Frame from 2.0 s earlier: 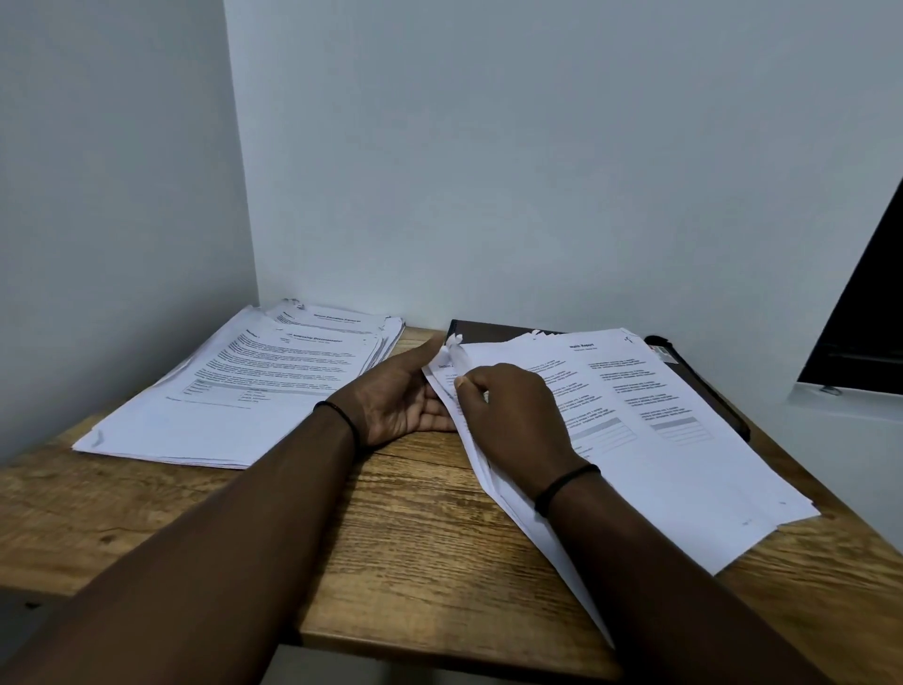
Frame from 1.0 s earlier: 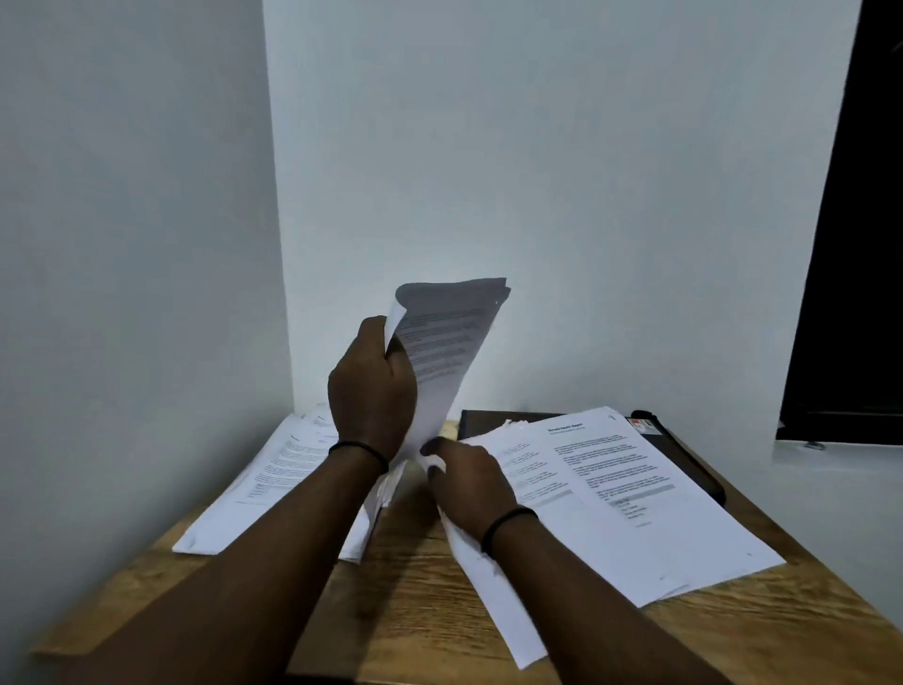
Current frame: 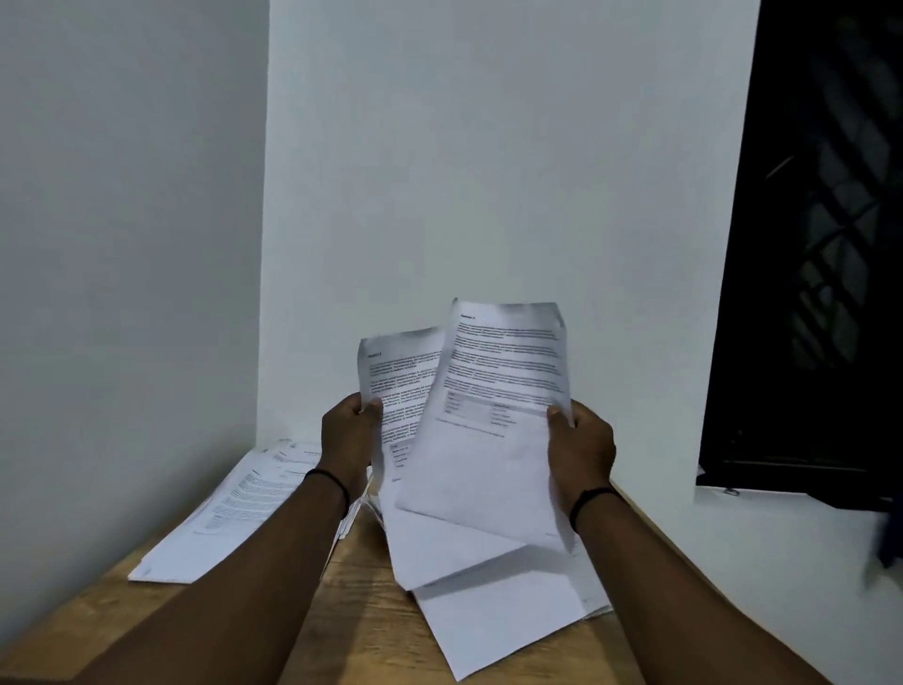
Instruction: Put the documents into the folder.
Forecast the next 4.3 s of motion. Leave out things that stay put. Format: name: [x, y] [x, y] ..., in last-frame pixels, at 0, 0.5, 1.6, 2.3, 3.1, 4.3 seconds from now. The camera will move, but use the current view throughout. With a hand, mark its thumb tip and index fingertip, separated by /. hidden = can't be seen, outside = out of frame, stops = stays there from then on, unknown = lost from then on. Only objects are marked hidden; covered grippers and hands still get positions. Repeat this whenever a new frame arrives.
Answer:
health report paper bundle: hidden hidden [565, 512] [584, 516] [538, 380] [521, 454]
thin set of printed sheets: [473, 438] [486, 440] [469, 484] [477, 512] [428, 487] [448, 499]
left hand: [378, 402]/[393, 398] [384, 399]/[399, 408] [429, 457]/[429, 461] [442, 483]/[440, 485] [414, 431]/[417, 427] [476, 414]/[481, 411]
right hand: [553, 406]/[546, 420] [570, 398]/[574, 420] [569, 482]/[564, 489] [605, 501]/[620, 503] [595, 386]/[592, 391] [551, 462]/[582, 438]

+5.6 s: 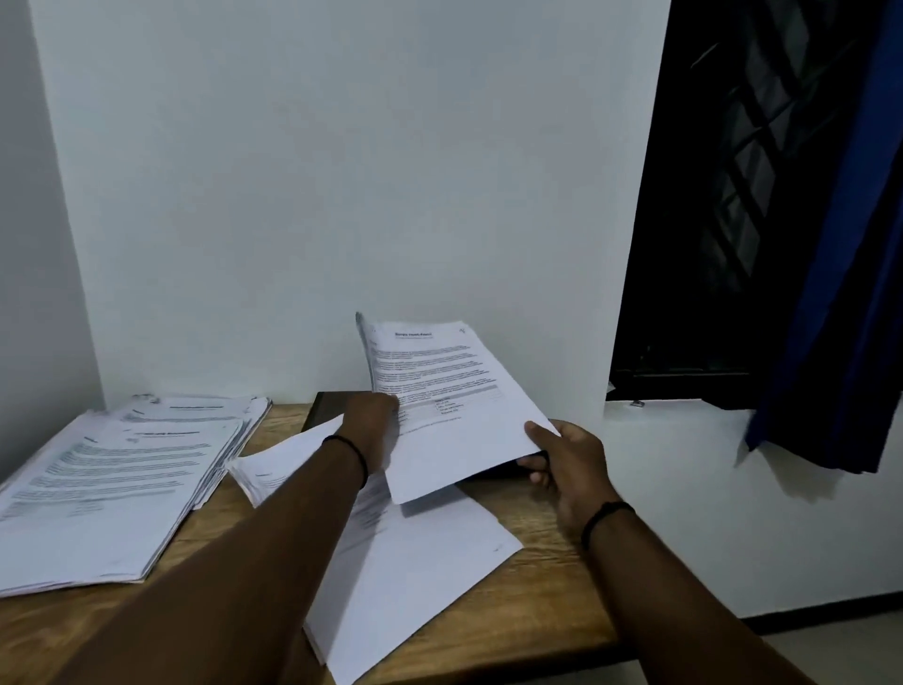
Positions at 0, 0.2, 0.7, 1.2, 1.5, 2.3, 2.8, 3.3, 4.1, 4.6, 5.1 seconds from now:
thick stack of printed papers: [395, 551] [395, 551] [395, 551] [346, 544] [329, 548] [243, 392] [290, 402] [341, 430] [474, 449] [472, 452] [459, 458]
health report paper bundle: [444, 403] [468, 422] [459, 427] [514, 489] stops
small blue metal stapler: hidden hidden hidden [405, 431] [405, 431] [405, 431] [405, 431] [405, 431] [405, 431] [405, 431] [380, 426]
left hand: [403, 411]/[400, 406] [409, 410]/[401, 432] [334, 419]/[337, 434] [287, 478]/[245, 483] [277, 491]/[280, 480] [213, 313]/[231, 317] [231, 306]/[263, 328] [295, 347]/[315, 366] [404, 432]/[391, 421] [399, 416]/[399, 415] [397, 426]/[388, 432]
right hand: [528, 429]/[529, 428] [541, 441]/[545, 437] [524, 451]/[536, 448] [448, 496]/[475, 479] [426, 513]/[450, 504] [369, 368]/[383, 362] [404, 375]/[412, 361] [433, 393]/[437, 383] [530, 438]/[530, 437] [519, 443]/[521, 441] [506, 445]/[508, 443]

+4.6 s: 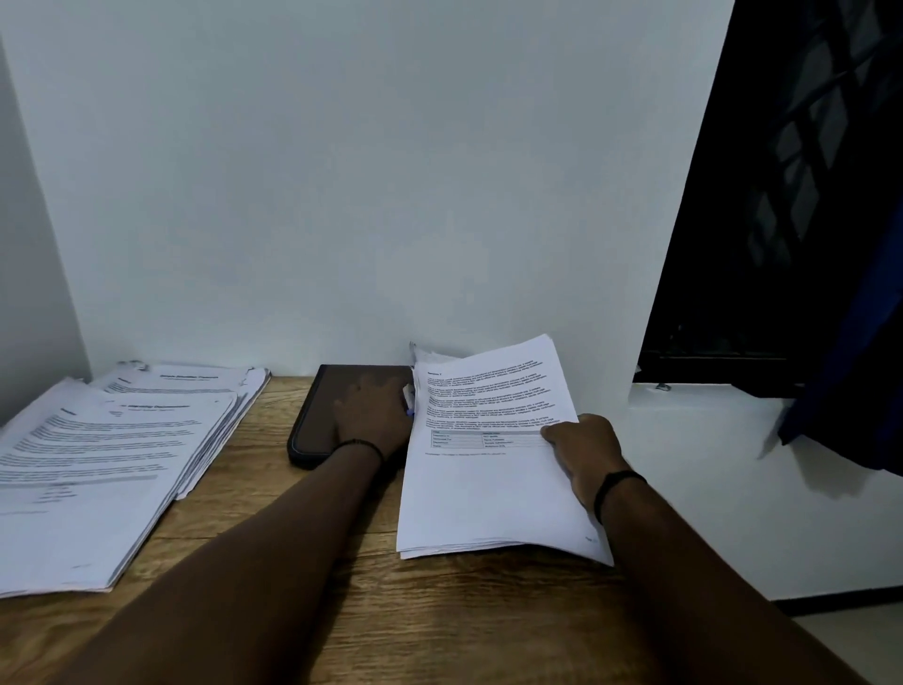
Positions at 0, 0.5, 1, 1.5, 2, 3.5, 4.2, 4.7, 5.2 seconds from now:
thick stack of printed papers: [491, 445] [480, 452] [442, 460] [408, 373] [359, 391] [421, 460] [429, 453] stops
small blue metal stapler: [408, 400] [387, 406] [343, 419] hidden hidden hidden hidden hidden hidden
left hand: [408, 396]/[408, 394] [405, 408]/[395, 412] [352, 427]/[347, 394] [321, 295]/[341, 331] [271, 309]/[295, 312] [265, 373]/[312, 404] [274, 399]/[313, 405] [260, 375]/[312, 401] [272, 380]/[316, 398]
right hand: [542, 433]/[544, 430] [527, 434]/[530, 432] [503, 437]/[504, 440] [477, 356]/[476, 349] [434, 370]/[440, 362] [302, 425]/[315, 439] [331, 418]/[316, 405] [304, 427]/[305, 446] [306, 410]/[306, 421]

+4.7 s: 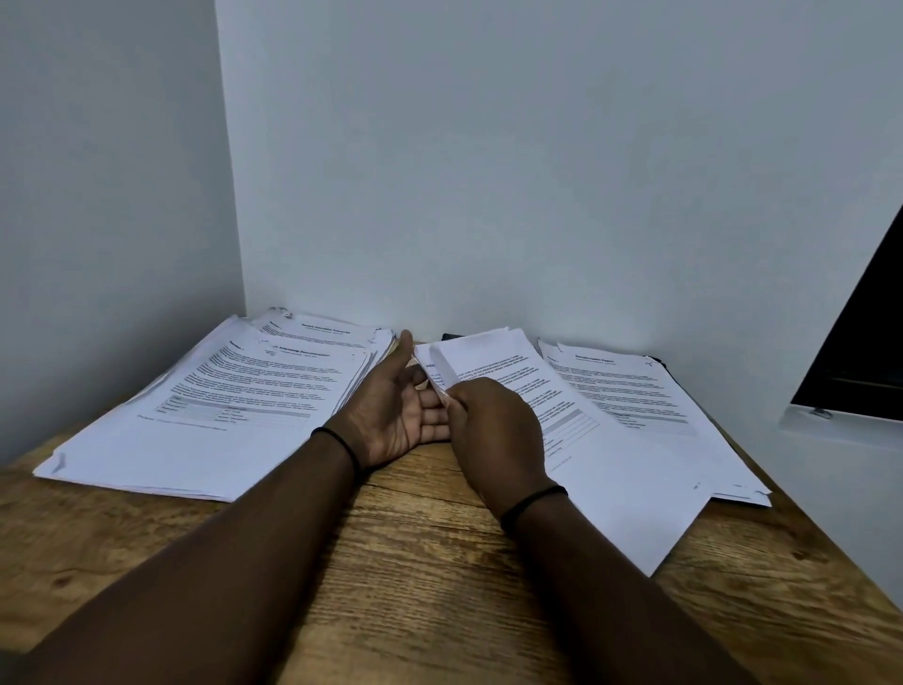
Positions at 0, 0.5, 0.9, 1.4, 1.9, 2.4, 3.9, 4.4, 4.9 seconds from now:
thick stack of printed papers: [571, 445] [577, 451] [580, 449] [580, 447] [581, 453] [581, 454] [589, 461] [599, 460] [625, 466]
thin set of printed sheets: hidden hidden hidden hidden hidden hidden hidden [438, 395] [454, 364]
left hand: [414, 335]/[458, 368] [425, 341]/[461, 366] [415, 358]/[457, 367] [418, 352]/[458, 363] [429, 345]/[462, 368] [417, 361]/[457, 370] [411, 370]/[442, 375] [431, 383]/[445, 376] [421, 286]/[426, 324]
right hand: [454, 393]/[451, 413] [460, 377]/[457, 388] [486, 388]/[461, 369] [439, 401]/[449, 384] [451, 387]/[460, 409] [460, 391]/[453, 382] [472, 373]/[492, 417] [480, 373]/[486, 399] [494, 374]/[495, 391]

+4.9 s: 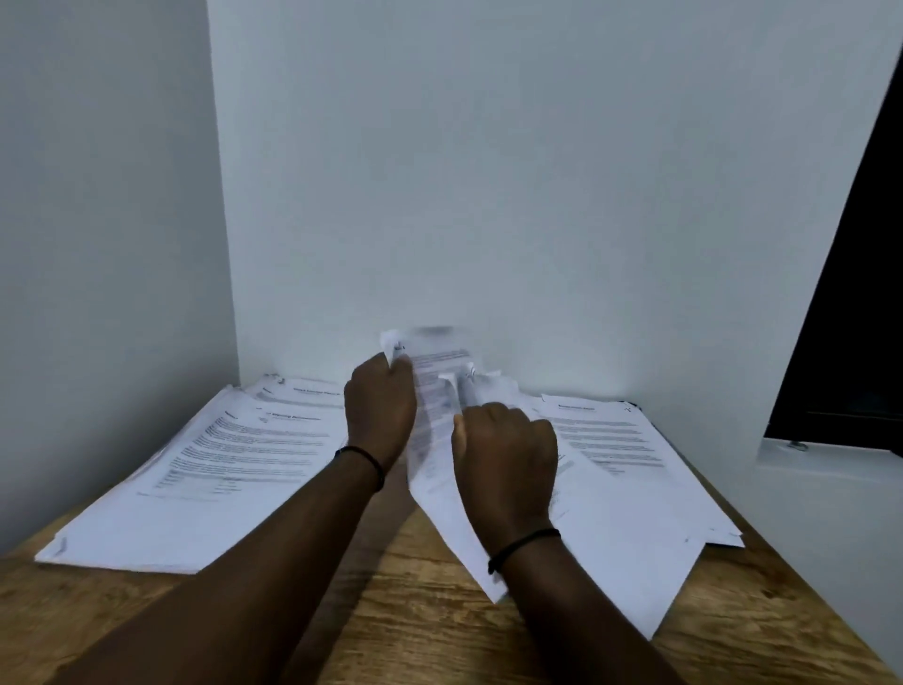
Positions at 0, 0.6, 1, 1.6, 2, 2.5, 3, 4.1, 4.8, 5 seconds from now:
thick stack of printed papers: [593, 516] [586, 529] [635, 651] stops
health report paper bundle: [628, 455] [628, 455] [628, 455] [628, 455] [628, 455] [628, 455] [647, 477] [617, 325] [498, 433] [476, 440]
thin set of printed sheets: [435, 424] [366, 381] [328, 325] [353, 361] [390, 441] [415, 440] [554, 513] [510, 489] [505, 553] [503, 593]
left hand: [401, 353]/[407, 389] [305, 270]/[319, 313] [266, 158]/[313, 177] [237, 209]/[265, 201] [299, 310]/[319, 323] [353, 373]/[362, 383] [505, 454]/[522, 450] [475, 421]/[483, 418] [437, 395]/[459, 406] [433, 409]/[448, 403]
right hand: [473, 430]/[474, 448] [430, 337]/[425, 348] [319, 201]/[289, 172] [431, 268]/[479, 254] [461, 364]/[478, 336] [528, 407]/[536, 442] [720, 490]/[720, 495] [762, 342]/[756, 348] [581, 477]/[577, 471] [572, 481]/[572, 479]

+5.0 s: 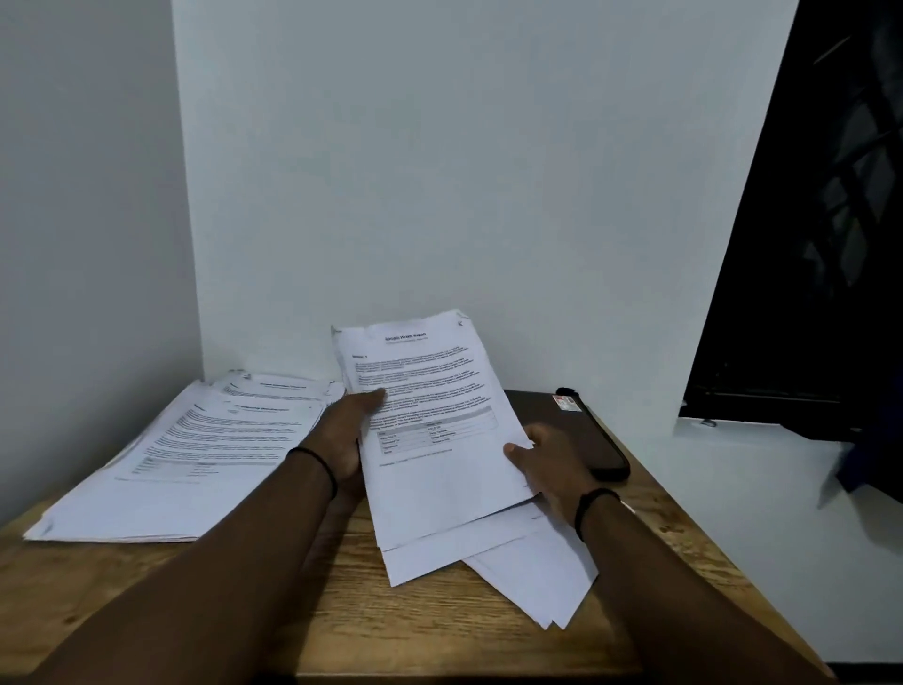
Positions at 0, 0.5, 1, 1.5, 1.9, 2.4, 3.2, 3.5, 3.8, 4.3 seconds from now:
thick stack of printed papers: [533, 572] [533, 572] [533, 572] [533, 572] [533, 572] [533, 572] [533, 572] [533, 572] [487, 500] [467, 519]
health report paper bundle: [430, 424] [365, 310] [307, 422] [336, 405] [376, 410] [458, 449] [528, 439] stops
left hand: [391, 395]/[404, 390] [304, 262]/[333, 261] [264, 322]/[279, 326] [288, 358]/[296, 354] [314, 320]/[327, 348] [397, 356]/[396, 371] [443, 387]/[436, 400] [400, 395]/[378, 395] [381, 399]/[360, 411] [350, 367]/[389, 416]
right hand: [508, 451]/[508, 448] [436, 346]/[435, 315] [387, 397]/[384, 372] [400, 414]/[408, 393] [439, 399]/[437, 382] [509, 430]/[494, 411] [584, 436]/[585, 423] [506, 419]/[496, 420] [389, 461]/[422, 443] [398, 424]/[399, 433]

